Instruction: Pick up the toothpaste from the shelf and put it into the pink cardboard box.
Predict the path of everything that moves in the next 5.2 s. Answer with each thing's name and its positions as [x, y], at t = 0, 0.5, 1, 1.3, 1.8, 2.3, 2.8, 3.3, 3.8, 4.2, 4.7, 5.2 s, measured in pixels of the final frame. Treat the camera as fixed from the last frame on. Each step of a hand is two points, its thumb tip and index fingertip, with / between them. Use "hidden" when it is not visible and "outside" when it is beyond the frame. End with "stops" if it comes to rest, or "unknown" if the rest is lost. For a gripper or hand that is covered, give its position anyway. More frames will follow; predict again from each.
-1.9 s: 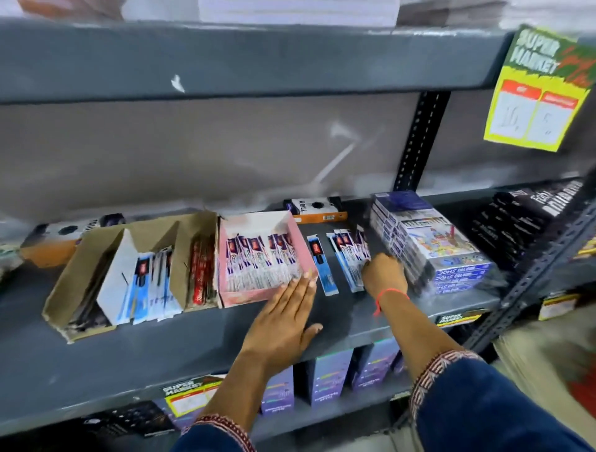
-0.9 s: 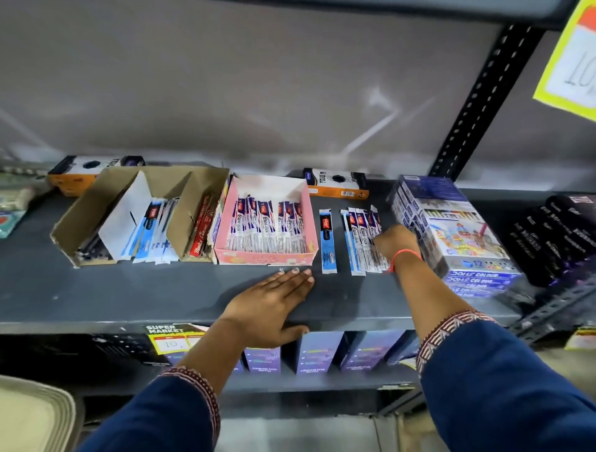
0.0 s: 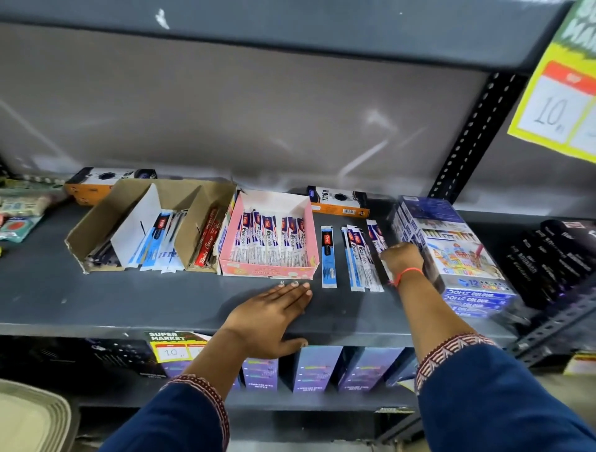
white and purple toothpaste packet: [381, 250] [317, 239] [278, 238] [275, 237] [288, 233] [294, 238] hidden hidden hidden hidden hidden hidden
white and purple toothpaste packet: [367, 258] [367, 258] [367, 258] [367, 258] [367, 258] [367, 258] [367, 258] [369, 257] [372, 254] [317, 220] [286, 207] [285, 215]
left hand: [309, 336]/[314, 283] [309, 336]/[310, 285] [305, 339]/[301, 296] [306, 339]/[305, 296] [305, 333]/[310, 285] stops
right hand: [389, 256]/[388, 256] [306, 260]/[319, 255] [277, 264]/[282, 254] [273, 260]/[280, 252] [292, 237]/[288, 238] [309, 224]/[304, 230] [376, 274]/[370, 276] [370, 266]/[370, 267] [364, 270]/[373, 266] [307, 243]/[311, 235] [277, 231]/[279, 225] [280, 233]/[283, 225]

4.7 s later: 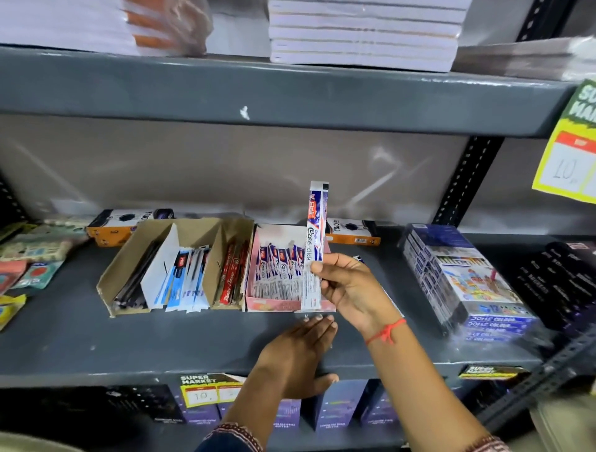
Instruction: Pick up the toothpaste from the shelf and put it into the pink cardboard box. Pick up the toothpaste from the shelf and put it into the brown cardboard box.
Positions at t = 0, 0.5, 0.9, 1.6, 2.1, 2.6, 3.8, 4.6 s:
white and purple toothpaste packet: [315, 245] [310, 251] [296, 265] hidden hidden hidden hidden hidden
white and purple toothpaste packet: [377, 287] [377, 287] [377, 287] [376, 282] [362, 253] [306, 242] [310, 270] hidden
right hand: [307, 268]/[309, 262] [306, 269]/[308, 260] [290, 278]/[290, 277] [393, 299]/[395, 296] [360, 275]/[365, 268] [302, 274]/[303, 265] [314, 270]/[309, 274] [377, 299]/[373, 297]

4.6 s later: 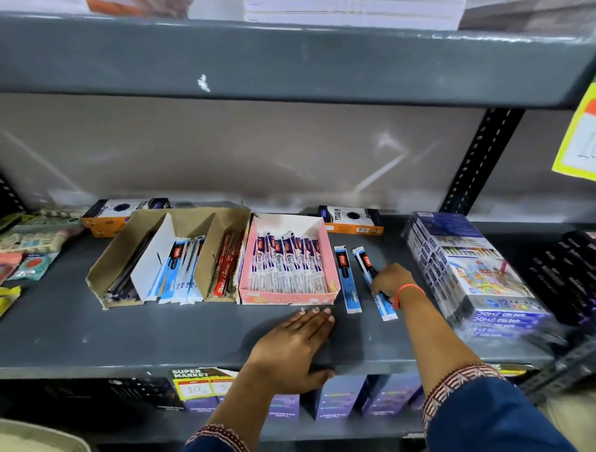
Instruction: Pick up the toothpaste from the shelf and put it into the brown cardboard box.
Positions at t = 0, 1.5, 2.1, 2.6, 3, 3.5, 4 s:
light blue toothpaste packet: [374, 283] [168, 264] [158, 268] [168, 269] [159, 269] hidden hidden
light blue toothpaste packet: [347, 279] [347, 279] [347, 279] [347, 279] [347, 279] [349, 277] [346, 241]
left hand: [336, 367]/[335, 308] [187, 362]/[180, 305] [193, 354]/[181, 332] [181, 344]/[179, 335] [193, 359]/[179, 327] [213, 332]/[184, 297] [210, 335]/[186, 301]
right hand: [377, 291]/[374, 289] [179, 286]/[173, 280] [173, 262]/[164, 270] [177, 265]/[178, 263] [233, 250]/[224, 240] [358, 287]/[361, 284] [336, 264]/[341, 255]

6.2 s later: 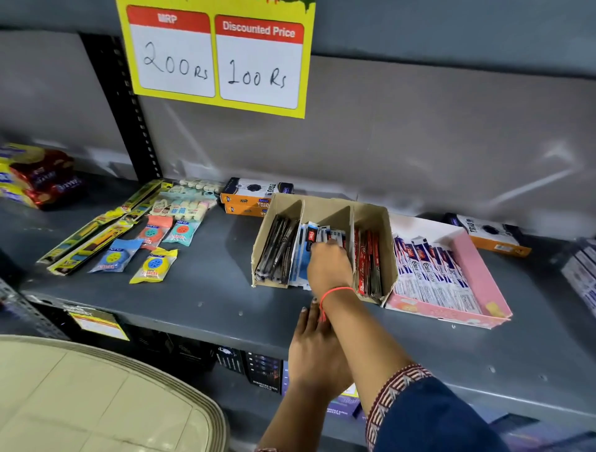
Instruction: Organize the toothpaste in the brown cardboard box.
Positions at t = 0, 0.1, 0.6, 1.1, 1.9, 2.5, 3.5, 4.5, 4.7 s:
light blue toothpaste packet: [321, 252] [322, 250] [327, 249] [325, 249] [324, 253] [324, 251] [335, 254] stops
left hand: [354, 381]/[331, 337] [351, 382]/[332, 337] [350, 372]/[329, 328] [350, 377]/[332, 334] [346, 366]/[328, 331] [348, 371]/[330, 330] [348, 339]/[334, 321] [350, 359]/[338, 337] [349, 366]/[338, 340]
right hand: [326, 257]/[318, 253] [328, 261]/[322, 253] [329, 261]/[330, 246] [325, 262]/[320, 261] [333, 257]/[331, 250] [332, 260]/[327, 254] [312, 287]/[312, 264] [294, 283]/[319, 261] [301, 287]/[319, 256]

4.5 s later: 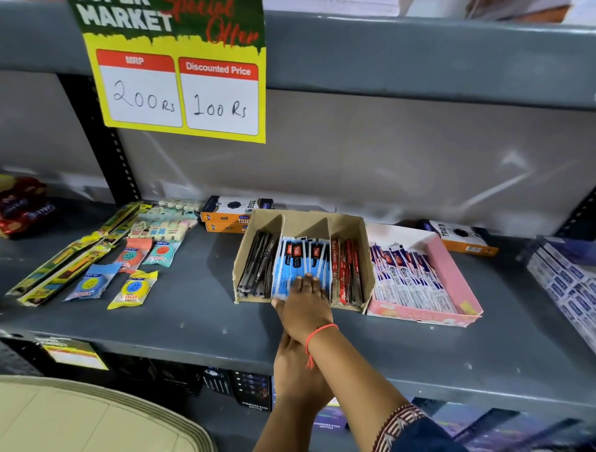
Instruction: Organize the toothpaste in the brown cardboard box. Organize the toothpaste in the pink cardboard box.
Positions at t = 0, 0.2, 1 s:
left hand: [335, 368]/[322, 347] [335, 375]/[323, 350] [343, 343]/[313, 303]
right hand: [276, 297]/[301, 273] [283, 300]/[300, 268] [417, 292]/[417, 297]

